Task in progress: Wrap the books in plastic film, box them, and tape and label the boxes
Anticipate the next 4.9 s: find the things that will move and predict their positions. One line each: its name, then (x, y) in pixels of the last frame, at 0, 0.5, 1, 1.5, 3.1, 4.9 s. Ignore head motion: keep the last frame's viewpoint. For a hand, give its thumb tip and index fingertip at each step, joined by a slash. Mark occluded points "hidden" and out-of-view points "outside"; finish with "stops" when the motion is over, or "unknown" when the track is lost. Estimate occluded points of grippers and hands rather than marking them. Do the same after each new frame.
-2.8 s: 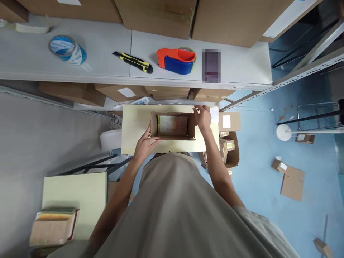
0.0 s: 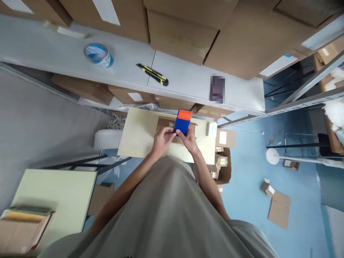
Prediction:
small cardboard box: (168, 126) (168, 126) (168, 126) (168, 126) (168, 131) (178, 133)
orange and blue tape dispenser: (183, 123) (175, 139) (173, 143) (166, 149) (164, 123) (221, 136)
left hand: (175, 133)/(173, 130) (165, 140)/(164, 130) (158, 137)/(161, 133) (154, 138)/(156, 140) (156, 128)/(157, 126) (162, 135)/(163, 126)
right hand: (178, 129)/(179, 127) (172, 146)/(174, 142) (170, 151)/(174, 147) (162, 153)/(172, 150) (152, 123)/(164, 124) (219, 135)/(228, 136)

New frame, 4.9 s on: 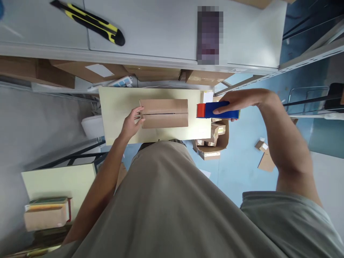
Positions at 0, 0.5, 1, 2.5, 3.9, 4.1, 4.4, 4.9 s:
small cardboard box: (164, 113) (166, 112) (166, 112) (166, 112) hidden (149, 123) stops
orange and blue tape dispenser: (216, 110) (209, 110) (207, 114) (197, 108) (181, 133) (181, 141) (180, 150) (180, 159)
left hand: (144, 119)/(142, 107) (144, 119)/(141, 107) (144, 119)/(142, 107) (150, 114)/(147, 115) unknown
right hand: (212, 112)/(224, 111) (207, 116)/(214, 114) (197, 118)/(199, 118) (195, 114)/(197, 115) (182, 134)/(179, 136) unknown

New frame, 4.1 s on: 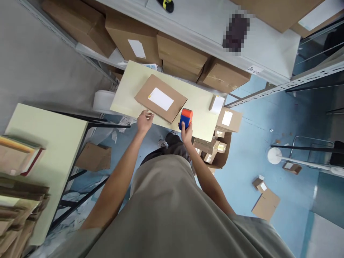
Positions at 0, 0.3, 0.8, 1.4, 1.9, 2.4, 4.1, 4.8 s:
orange and blue tape dispenser: (182, 126) (178, 139) (175, 145) (175, 147) (185, 147) (190, 141) (194, 127) (201, 97)
left hand: (153, 116)/(151, 111) (158, 142)/(161, 135) (162, 147)/(165, 145) (162, 147)/(163, 147) (168, 145)/(168, 145) (162, 133)/(161, 134) (175, 112)/(169, 111) (175, 112)/(173, 114)

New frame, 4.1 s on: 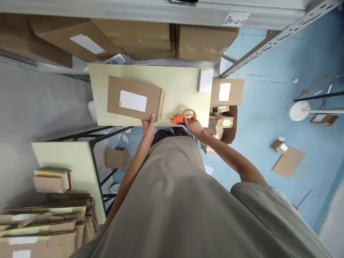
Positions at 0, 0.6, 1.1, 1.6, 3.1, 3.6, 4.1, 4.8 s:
small cardboard box: (135, 100) (137, 101) (135, 98) (141, 94) (140, 95) (138, 95) (138, 96) (132, 88)
orange and blue tape dispenser: (183, 118) (179, 82) (172, 85) (155, 117) (167, 117) (192, 104) (180, 78) outside
left hand: (154, 113)/(149, 111) (154, 113)/(154, 114) (151, 116)/(147, 113) (129, 96)/(119, 85) (168, 106)/(165, 89) (166, 109)/(168, 95) (164, 109)/(168, 95) (137, 4)/outside
right hand: (186, 124)/(184, 120) (185, 86)/(183, 81) (178, 88)/(175, 85) (159, 119)/(157, 118) (173, 117)/(169, 116) (191, 109)/(191, 104) unknown

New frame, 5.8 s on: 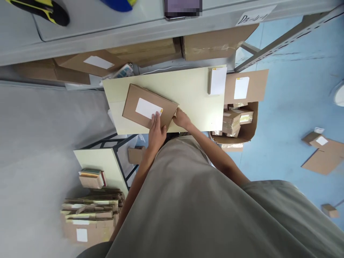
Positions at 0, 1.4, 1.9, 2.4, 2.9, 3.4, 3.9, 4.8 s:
small cardboard box: (150, 108) (164, 103) (163, 101) stops
white adhesive label: hidden hidden hidden hidden (218, 81) (220, 100) (218, 104) (169, 126)
left hand: (166, 127)/(159, 112) (147, 97)/(149, 97) (144, 98)/(139, 89) (182, 111)/(183, 103) (201, 106)/(203, 92) (204, 104)/(211, 91) (206, 107)/(212, 91) (158, 132)/(166, 130)
right hand: (175, 118)/(174, 112) (183, 84)/(184, 93) (205, 88)/(206, 86) (218, 79)/(216, 68) (223, 78)/(218, 77) (221, 112)/(217, 112) (218, 118)/(214, 118) (170, 114)/(176, 111)

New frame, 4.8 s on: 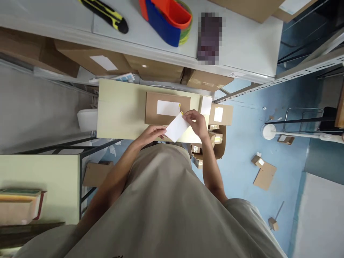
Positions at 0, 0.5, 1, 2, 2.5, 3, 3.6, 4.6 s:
white adhesive label: (177, 127) (147, 126) (136, 128) (128, 135) (135, 129) (137, 122) (151, 114) (168, 116)
white label backing paper: hidden hidden hidden (129, 137) (78, 104) hidden hidden hidden
left hand: (167, 131)/(170, 132) (132, 134)/(137, 135) (118, 135)/(124, 135) (127, 141)/(130, 141) (74, 111)/(75, 114) unknown
right hand: (183, 116)/(184, 116) (152, 112)/(157, 112) (140, 114)/(145, 114) (127, 138)/(131, 139) (140, 134)/(144, 137) (144, 128)/(147, 131) (154, 119)/(156, 124) (183, 117)/(183, 120)

